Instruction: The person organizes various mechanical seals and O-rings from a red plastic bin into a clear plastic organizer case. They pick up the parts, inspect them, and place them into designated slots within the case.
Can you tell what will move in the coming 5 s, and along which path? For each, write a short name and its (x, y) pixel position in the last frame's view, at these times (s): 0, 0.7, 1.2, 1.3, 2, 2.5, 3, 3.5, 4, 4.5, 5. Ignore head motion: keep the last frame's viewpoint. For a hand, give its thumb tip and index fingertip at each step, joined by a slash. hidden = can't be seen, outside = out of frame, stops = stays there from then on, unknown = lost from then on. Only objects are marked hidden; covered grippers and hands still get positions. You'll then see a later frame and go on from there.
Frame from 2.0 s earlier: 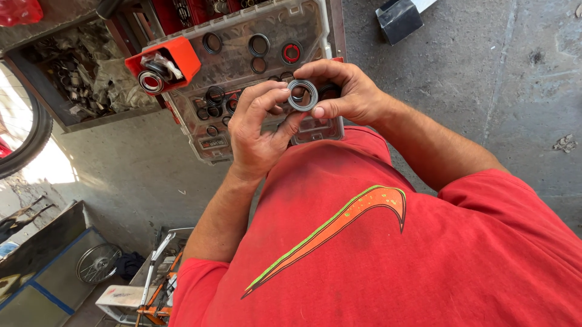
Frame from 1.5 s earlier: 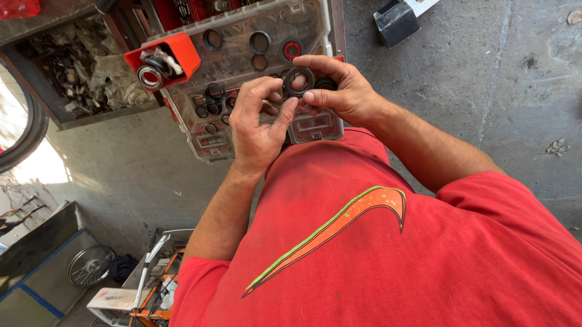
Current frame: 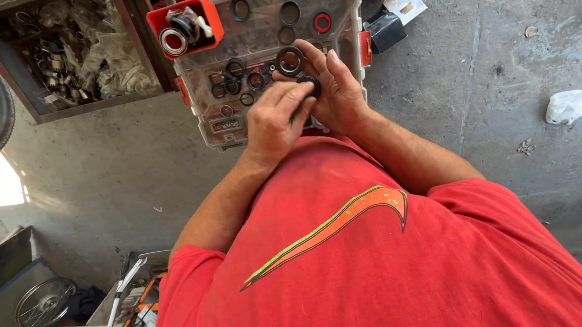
black ring with metallic inner race: (289, 61) (257, 87) (254, 105) (255, 108) (261, 116) (270, 114) (292, 109) (308, 106) (321, 98) (334, 90) (349, 61)
wide black seal ring: (308, 86) (280, 113) (279, 127) (280, 129) (290, 124) (295, 119) (310, 113) (326, 100) (340, 92) (356, 86) (373, 60)
left hand: (311, 97)/(310, 83) (261, 101)/(260, 93) (255, 106)/(246, 99) (256, 109)/(249, 101) (263, 119)/(250, 105) (269, 119)/(259, 106) (295, 111)/(284, 102) (307, 109)/(299, 102) (321, 99)/(313, 92) (330, 92)/(326, 84) (241, 84)/(234, 84)
right hand: (331, 53)/(295, 44) (285, 87)/(258, 75) (265, 112)/(252, 94) (263, 112)/(251, 98) (266, 129)/(259, 106) (267, 129)/(262, 109) (288, 122)/(285, 107) (308, 112)/(301, 107) (323, 111)/(315, 99) (335, 104)/(328, 95) (356, 69)/(343, 60)

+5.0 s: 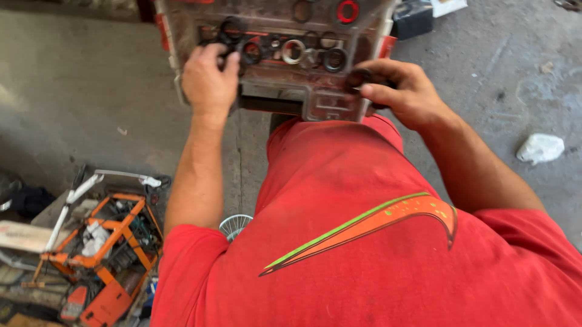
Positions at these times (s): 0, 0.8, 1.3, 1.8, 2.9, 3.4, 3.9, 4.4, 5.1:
black ring with metallic inner race: (359, 80) (326, 80) (325, 103) (312, 112) (316, 115) (313, 110) (317, 116) (309, 124) (321, 103)
wide black seal ring: (384, 88) (370, 97) (358, 105) (349, 108) (362, 113) (352, 107) (349, 109) (335, 117) hidden
black conical spacer: (223, 57) (316, 83) (308, 100) (292, 108) (293, 109) (305, 120) (303, 115) (299, 124) (239, 110)
left hand: (235, 55)/(227, 52) (331, 94)/(322, 78) (327, 123)/(316, 94) (309, 135)/(296, 97) (309, 137)/(294, 100) (326, 141)/(311, 103) (320, 136)/(310, 103) (308, 144)/(306, 111) (243, 119)/(231, 103)
right hand: (363, 93)/(354, 74) (327, 88)/(312, 64) (330, 123)/(309, 69) (321, 133)/(303, 85) (323, 132)/(317, 91) (324, 130)/(308, 84) (316, 133)/(305, 89) (308, 138)/(289, 98) (317, 108)/(311, 92)

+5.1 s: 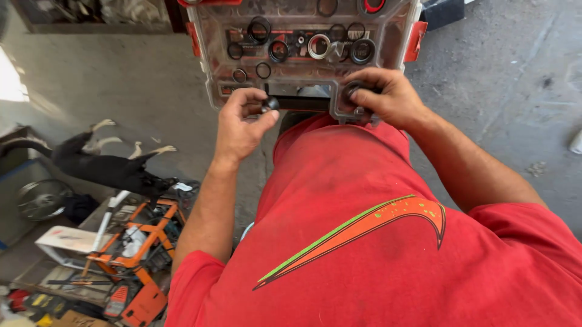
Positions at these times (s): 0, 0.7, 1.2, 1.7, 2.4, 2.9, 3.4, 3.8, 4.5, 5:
black ring with metallic inner race: (354, 93) (357, 85) (350, 88) (318, 85) (283, 93) (275, 96) (264, 107) (261, 119) (259, 125) (260, 119)
wide black seal ring: hidden hidden hidden hidden (305, 106) (299, 108) (288, 110) (284, 116) (280, 117) (283, 112)
black conical spacer: (270, 104) (226, 101) (204, 78) (224, 87) (258, 102) (249, 104) (233, 127) (232, 142) (227, 142) (223, 141)
thin black ring: (236, 51) (236, 51) hidden hidden (277, 96) (271, 98) (263, 107) (259, 119) (257, 125) (258, 119)
left hand: (275, 112)/(263, 97) (244, 94)/(239, 98) (217, 70)/(218, 62) (226, 48)/(222, 48) (271, 93)/(268, 93) (267, 92)/(263, 94) (262, 117)/(259, 98) (261, 126)/(257, 110) (256, 136)/(249, 124) (255, 120)/(249, 125)
right hand: (349, 98)/(343, 82) (348, 85)/(349, 77) (345, 82)/(346, 76) (313, 97)/(317, 70) (283, 113)/(282, 77) (277, 113)/(274, 85) (273, 124)/(262, 90) (272, 140)/(257, 103) (277, 143)/(247, 106) (268, 139)/(249, 97)

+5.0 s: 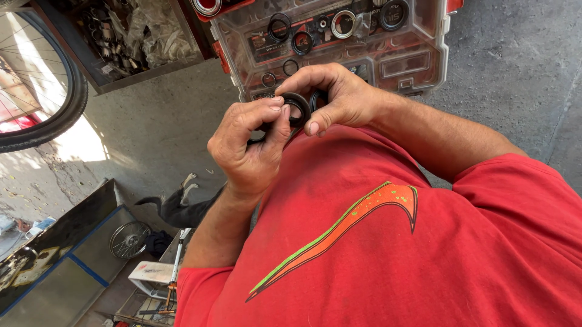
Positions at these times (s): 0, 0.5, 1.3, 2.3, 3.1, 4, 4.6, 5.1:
black ring with metallic inner race: (294, 109) (303, 105) (358, 61) outside outside outside outside hidden
wide black seal ring: (318, 99) (329, 95) hidden hidden outside outside outside hidden
thin black ring: (292, 110) (302, 105) (349, 56) hidden hidden hidden hidden hidden
left hand: (287, 107)/(281, 113) (302, 100)/(302, 108) (337, 50)/(343, 40) outside outside (347, 19)/(345, 12) (351, 26)/(346, 23) outside
right hand: (307, 131)/(280, 92) (315, 125)/(291, 89) (366, 74)/(353, 45) outside outside outside unknown

